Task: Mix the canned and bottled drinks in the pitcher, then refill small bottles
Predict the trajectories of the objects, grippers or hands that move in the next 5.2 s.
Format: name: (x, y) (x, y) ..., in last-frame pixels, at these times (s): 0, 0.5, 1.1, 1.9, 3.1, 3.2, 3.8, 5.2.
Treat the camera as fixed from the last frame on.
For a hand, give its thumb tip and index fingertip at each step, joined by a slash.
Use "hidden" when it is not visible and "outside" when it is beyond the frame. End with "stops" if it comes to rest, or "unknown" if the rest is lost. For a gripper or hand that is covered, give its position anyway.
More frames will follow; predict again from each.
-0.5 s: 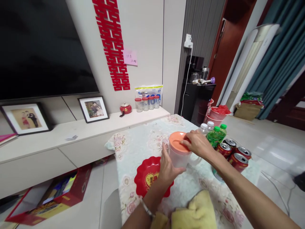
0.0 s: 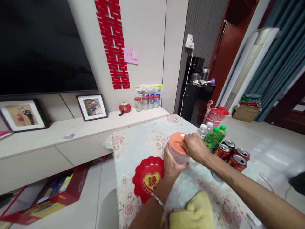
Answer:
orange pitcher lid: (179, 143) (184, 135) (154, 180) (160, 190) stops
teal drink can: (217, 177) (217, 177) (217, 177) (229, 169) (193, 182) (188, 175) (184, 146) (190, 141)
left hand: (186, 163)/(169, 143) (187, 168)/(166, 144) (135, 185)/(138, 173) (171, 194)/(171, 182) (185, 197)/(177, 170) (181, 188)/(172, 165) (176, 157)/(176, 137) (176, 137)/(187, 134)
right hand: (183, 142)/(186, 143) (185, 132)/(188, 139) (159, 181)/(160, 179) (218, 170)/(230, 166) (200, 151)/(197, 154) (199, 150)/(196, 157) (208, 160)/(207, 169) (207, 160)/(207, 169)

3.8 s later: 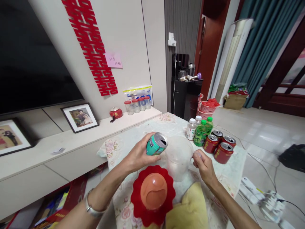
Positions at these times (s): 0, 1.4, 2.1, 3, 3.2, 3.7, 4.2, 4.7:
teal drink can: (156, 144) (173, 138) (185, 145) (182, 142) (171, 135) (119, 165) (120, 169) (133, 170)
red drink can: (223, 153) (223, 153) (223, 153) (224, 153) (224, 153) (224, 153) (225, 163) (205, 195)
left hand: (160, 155)/(160, 136) (161, 135)/(172, 131) (178, 141)/(183, 138) (172, 145)/(184, 136) (168, 146)/(173, 128) (129, 170)/(120, 158) (129, 176)/(113, 164) (166, 220)/(156, 186)

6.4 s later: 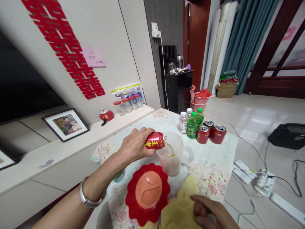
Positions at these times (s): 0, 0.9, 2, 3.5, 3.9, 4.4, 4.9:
red drink can: (153, 141) (156, 142) (160, 144) (160, 142) stops
left hand: (151, 149)/(155, 137) (152, 149)/(156, 137) (153, 150)/(159, 138) (153, 146)/(160, 136) (153, 146)/(160, 135) (153, 145)/(160, 135) (153, 140)/(160, 134)

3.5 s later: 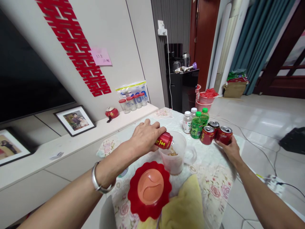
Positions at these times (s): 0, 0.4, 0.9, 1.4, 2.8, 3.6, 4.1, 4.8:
red drink can: (163, 140) (163, 140) (164, 139) (165, 138) (170, 139) (112, 143) (105, 156) (110, 155)
left hand: (156, 144)/(163, 134) (156, 144)/(163, 134) (155, 143)/(163, 133) (156, 138)/(163, 132) (163, 137)/(169, 133) (121, 146)/(114, 135) (114, 155)/(106, 148) (114, 152)/(110, 147)

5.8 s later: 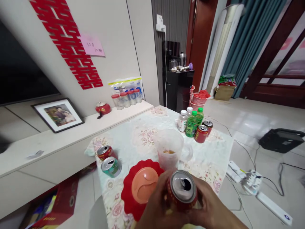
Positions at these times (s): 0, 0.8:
red drink can: (182, 193) (150, 139)
left hand: (192, 217)/(180, 173) (151, 148)/(150, 134)
right hand: (180, 222)/(172, 183) (199, 186)/(194, 174)

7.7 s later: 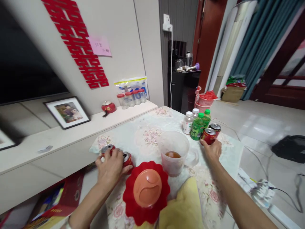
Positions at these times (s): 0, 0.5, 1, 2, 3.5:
red drink can: hidden (212, 148) (186, 214) (154, 138) (160, 132)
left hand: (128, 163)/(123, 154) (135, 175)/(135, 158) unknown

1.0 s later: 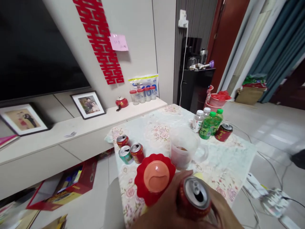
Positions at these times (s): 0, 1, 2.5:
red drink can: (193, 198) (166, 131) (171, 126)
right hand: (193, 219)/(187, 185) (205, 167)/(204, 169) (205, 168)/(203, 169)

